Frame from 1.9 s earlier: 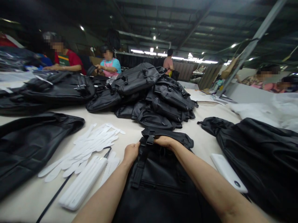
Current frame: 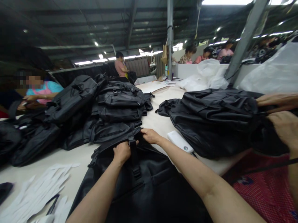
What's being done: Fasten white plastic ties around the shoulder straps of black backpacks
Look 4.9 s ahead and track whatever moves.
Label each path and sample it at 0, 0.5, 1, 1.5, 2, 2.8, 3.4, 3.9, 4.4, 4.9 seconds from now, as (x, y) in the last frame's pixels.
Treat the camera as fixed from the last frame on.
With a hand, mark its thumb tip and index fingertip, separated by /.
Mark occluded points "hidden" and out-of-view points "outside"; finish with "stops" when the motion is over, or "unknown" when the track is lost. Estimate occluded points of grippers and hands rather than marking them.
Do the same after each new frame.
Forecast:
left hand: (135, 145)/(131, 145) (137, 140)/(136, 144) (137, 150)/(138, 149) (139, 151)/(141, 152) (138, 150)/(140, 148) (136, 151)/(140, 148) (134, 148)/(136, 149) (135, 147)/(135, 148) (139, 136)/(140, 136) (136, 143)/(138, 142)
right hand: (145, 136)/(139, 136) (142, 142)/(143, 140) (146, 146)/(145, 144) (145, 145)/(144, 145) (143, 145)/(141, 141) (145, 140)/(146, 138) (143, 143)/(140, 142) (145, 147)/(142, 148) (142, 146)/(141, 148) (143, 140)/(146, 142)

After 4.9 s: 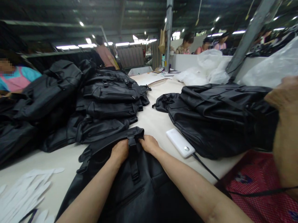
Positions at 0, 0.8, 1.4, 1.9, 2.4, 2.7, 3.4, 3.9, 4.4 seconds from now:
black backpack: (128, 192) (124, 202) (126, 200) (130, 202) (128, 202) (128, 199) (105, 222) (116, 215) outside
left hand: (131, 143)/(133, 142) (128, 161)/(131, 153) (116, 147)/(115, 146) (115, 157)/(116, 150) (114, 147)/(117, 138) (117, 164)/(121, 153) (79, 178)/(86, 165) (80, 185)/(85, 180) (81, 189)/(87, 190)
right hand: (139, 139)/(142, 141) (141, 142)/(142, 141) (139, 140)/(143, 140) (139, 141)/(143, 140) (139, 141)/(143, 140) (143, 142)/(142, 141) (119, 158)/(114, 150) (126, 156)/(124, 147) (103, 200)/(102, 196)

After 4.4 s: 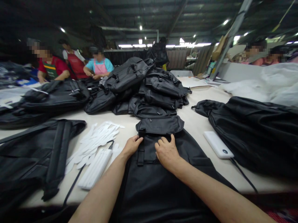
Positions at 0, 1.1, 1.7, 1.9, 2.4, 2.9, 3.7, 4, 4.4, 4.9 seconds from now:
black backpack: (158, 172) (163, 168) (162, 166) (163, 166) (162, 168) (163, 167) (163, 163) (163, 163) (165, 167) (165, 168)
left hand: (143, 138)/(143, 141) (144, 125)/(144, 131) (143, 128)/(145, 130) (143, 128)/(145, 130) (142, 128)/(146, 131) (144, 128)/(137, 124) (168, 133)/(172, 128) (168, 134)/(174, 130) (170, 137)/(175, 132) (168, 139)/(172, 132)
right hand: (158, 149)/(156, 147) (137, 164)/(138, 164) (131, 182)/(131, 175) (130, 200)/(131, 194) (133, 212)/(132, 207) (186, 153)/(181, 150) (176, 158)/(176, 159) (176, 150)/(174, 153) (184, 180)/(179, 183) (195, 162)/(190, 161)

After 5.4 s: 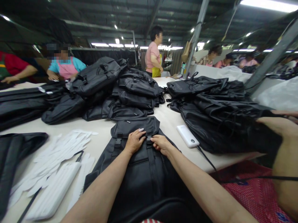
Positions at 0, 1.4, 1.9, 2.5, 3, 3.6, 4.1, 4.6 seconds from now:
left hand: (145, 137)/(146, 132) (149, 147)/(148, 150) (149, 148)/(149, 149) (148, 148)/(148, 149) (148, 148)/(149, 149) (149, 148)/(150, 147) (147, 142)/(149, 141) (147, 144)/(150, 144)
right hand: (150, 138)/(151, 139) (149, 133)/(155, 138) (153, 139)/(155, 138) (152, 147)/(150, 141) (153, 143)/(151, 141) (152, 143)/(153, 138) (151, 136)/(153, 139) (151, 136)/(156, 140)

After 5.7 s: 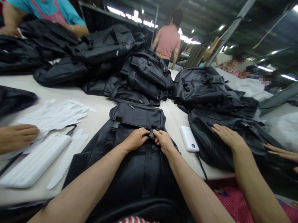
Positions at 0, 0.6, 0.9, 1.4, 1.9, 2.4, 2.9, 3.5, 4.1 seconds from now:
black backpack: (133, 156) (132, 156) (132, 157) (133, 160) (132, 164) (131, 161) (127, 166) (124, 170) (124, 172)
left hand: (147, 137)/(151, 138) (150, 135)/(149, 138) (153, 134)/(150, 137) (154, 136)/(150, 138) (152, 132)/(149, 137) (130, 210)/(140, 184) (99, 204)/(105, 187) (90, 206)/(98, 187) outside
right hand: (153, 130)/(155, 136) (151, 131)/(151, 136) (158, 143)/(155, 134) (149, 166)/(142, 164) (154, 206)/(137, 204) (145, 136)/(147, 126) (142, 144)/(144, 132) (170, 181)/(174, 167) outside

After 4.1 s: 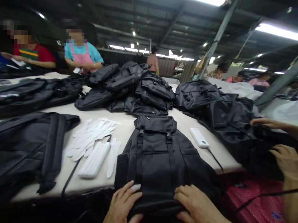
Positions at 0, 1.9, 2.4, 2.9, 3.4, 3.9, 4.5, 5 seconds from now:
black backpack: (156, 161) (162, 162) (224, 147) (167, 151) (166, 150) (165, 155) (167, 150) (168, 146)
left hand: (135, 215)/(142, 196) (122, 208)/(134, 196) unknown
right hand: (181, 216)/(173, 202) (134, 141)/(138, 127) (205, 82)/(198, 71) unknown

